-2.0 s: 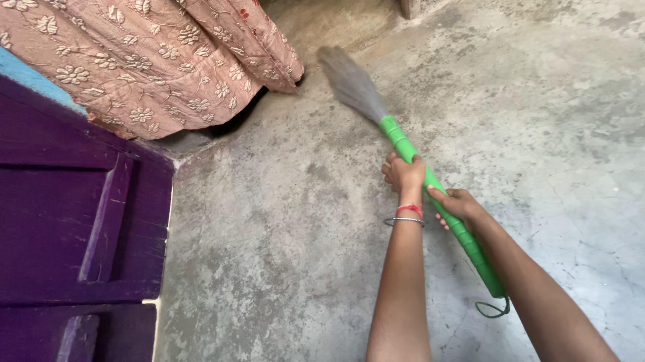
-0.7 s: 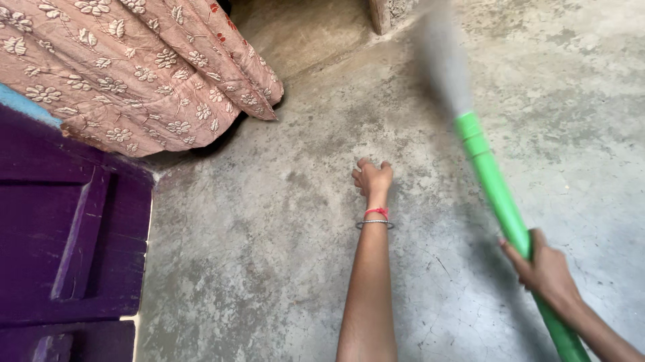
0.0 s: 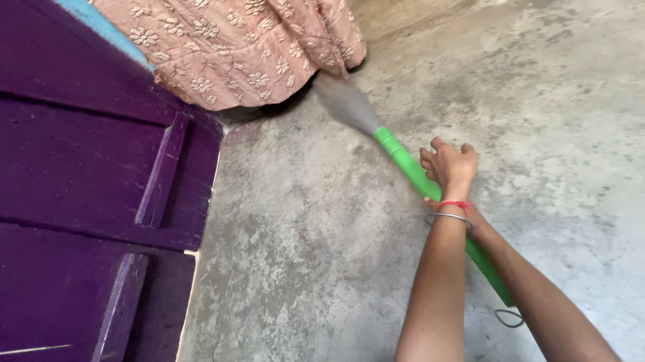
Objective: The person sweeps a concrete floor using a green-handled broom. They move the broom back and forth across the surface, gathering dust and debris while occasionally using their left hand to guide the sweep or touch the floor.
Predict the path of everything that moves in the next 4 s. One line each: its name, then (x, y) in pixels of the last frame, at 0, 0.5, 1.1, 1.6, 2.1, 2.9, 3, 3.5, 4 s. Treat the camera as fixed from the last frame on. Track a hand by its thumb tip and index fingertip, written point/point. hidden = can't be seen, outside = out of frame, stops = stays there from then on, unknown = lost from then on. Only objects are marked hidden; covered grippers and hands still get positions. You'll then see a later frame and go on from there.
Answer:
green-handled broom: (401, 157) (448, 133) (577, 140) outside outside outside outside outside outside
left hand: (468, 148)/(435, 143) (471, 147)/(440, 144) (569, 168)/(522, 165) outside (630, 353)/(583, 292) outside outside outside outside
right hand: (429, 205)/(440, 198) (472, 182)/(484, 192) (595, 195)/(589, 225) outside outside outside outside outside outside

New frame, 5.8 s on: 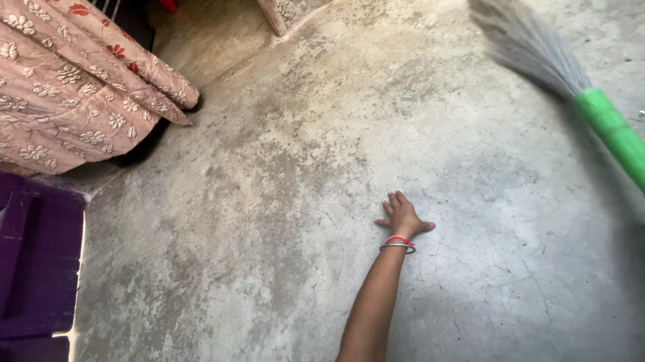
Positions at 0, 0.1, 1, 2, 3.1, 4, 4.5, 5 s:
green-handled broom: hidden hidden (423, 99) (495, 146) (537, 131) (477, 141) (566, 86) outside
left hand: (436, 229)/(395, 192) (438, 234)/(398, 194) (412, 223)/(397, 199) (416, 219)/(407, 200) (444, 163)/(439, 150) (416, 152)/(404, 138) (499, 127)/(477, 120) (563, 204)/(540, 187)

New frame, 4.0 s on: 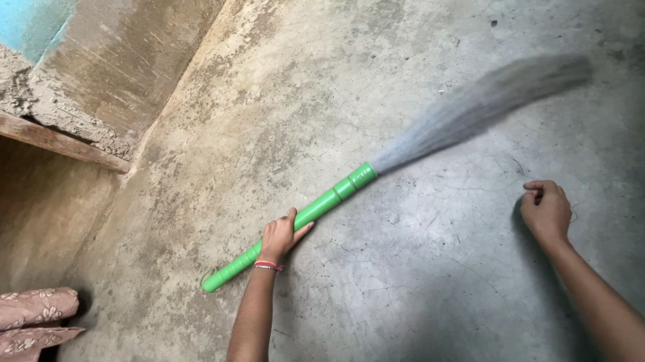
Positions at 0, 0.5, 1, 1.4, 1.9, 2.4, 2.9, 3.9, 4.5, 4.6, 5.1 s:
green-handled broom: (353, 182) (380, 112) (502, 162) (446, 143) (379, 116) (471, 95) (635, 148) (534, 70) outside outside (513, 70)
left hand: (312, 224)/(295, 215) (358, 169)/(340, 168) (444, 203)/(421, 195) (408, 188)/(388, 184) (367, 165)/(348, 172) (419, 161)/(421, 171) (423, 212)/(413, 169) (411, 191)/(399, 166) (408, 189)/(398, 166) (410, 189)/(399, 166) (416, 183)/(404, 162)
right hand: (531, 194)/(531, 190) (522, 192)/(527, 191) (521, 192)/(526, 190) (519, 189)/(525, 182) (476, 132)/(484, 120) (440, 139)/(436, 145) (552, 166)/(567, 169) (519, 126)/(522, 126) outside outside (498, 117)/(508, 121)

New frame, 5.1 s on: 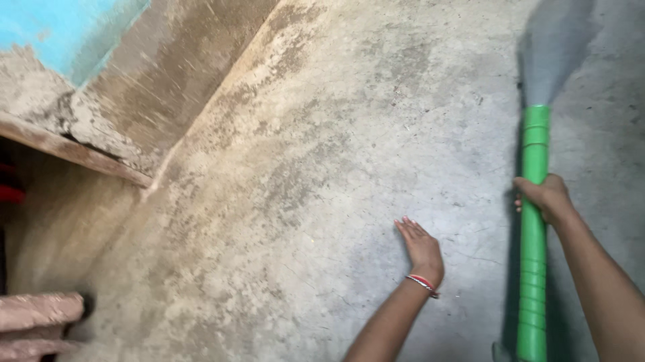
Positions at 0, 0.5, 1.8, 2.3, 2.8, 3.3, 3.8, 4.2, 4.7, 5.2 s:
green-handled broom: (536, 139) (484, 125) (545, 116) (490, 118) (588, 145) (499, 145) (492, 128) outside (636, 146) (483, 133)
left hand: (426, 246)/(416, 221) (427, 243)/(415, 221) (417, 259)/(417, 227) (438, 239)/(419, 211) (426, 225)/(424, 198) (431, 226)/(427, 202) (433, 224)/(426, 202) (432, 226)/(426, 200) (550, 239)/(528, 252) (477, 235)/(472, 252)
right hand: (519, 185)/(529, 189) (470, 169)/(482, 176) (531, 168)/(554, 153) (483, 171)/(507, 149) (545, 188)/(565, 184) (480, 193)/(501, 178) (485, 178)/(510, 155) (636, 157)/outside (577, 180)/(608, 173) (460, 180)/(481, 159)

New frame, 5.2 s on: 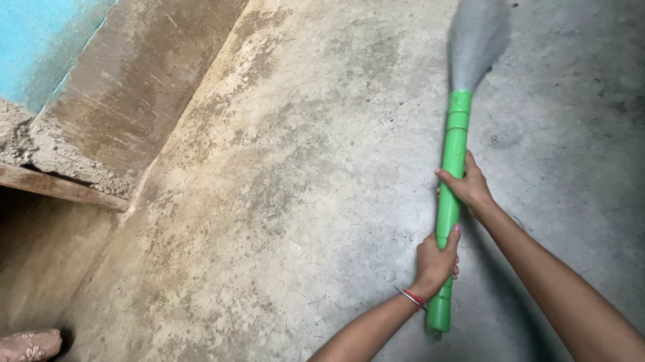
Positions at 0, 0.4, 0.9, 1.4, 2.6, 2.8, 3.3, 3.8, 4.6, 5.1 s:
green-handled broom: (458, 123) (506, 120) (516, 223) (408, 135) outside outside (564, 77) (427, 101) (358, 237) (299, 185)
left hand: (461, 227)/(457, 244) (441, 237)/(426, 244) (399, 266)/(384, 256) (355, 215)/(336, 214) (444, 223)/(454, 184) (443, 219)/(454, 185) (444, 222)/(454, 186) (425, 180)/(438, 191) (282, 282)/(268, 271) (255, 255)/(237, 253)
right hand: (439, 172)/(458, 149) (553, 160)/(554, 156) outside (621, 173)/(622, 162) (618, 146)/(622, 150) (610, 140)/(614, 143) (547, 157)/(554, 158) (434, 185)/(437, 186) (399, 257)/(397, 254) (395, 249)/(391, 250)

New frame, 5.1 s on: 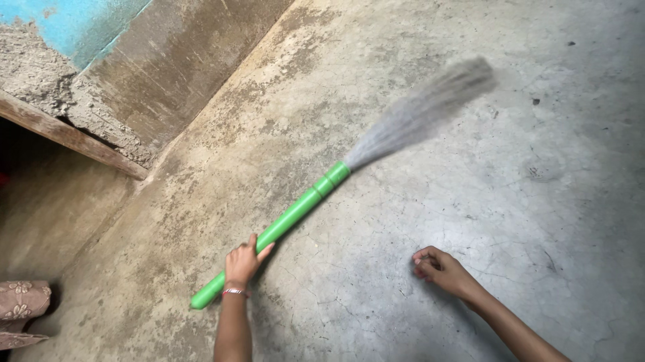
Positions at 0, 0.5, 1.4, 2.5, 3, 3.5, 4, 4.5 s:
green-handled broom: (326, 183) (433, 107) (532, 150) (628, 240) outside (519, 86) (412, 140) (388, 222)
left hand: (273, 246)/(254, 240) (400, 206)/(395, 207) (420, 220)/(423, 196) (422, 219)/(422, 200) (420, 215)/(421, 197) (420, 217)/(420, 198) (375, 193)/(367, 188) (308, 189)/(298, 186)
right hand: (420, 263)/(415, 263) (422, 210)/(433, 205) (493, 217)/(497, 219) (617, 221)/(636, 221) (614, 209)/(635, 208) (531, 179)/(547, 169) (488, 240)/(495, 233) (510, 270)/(507, 260)

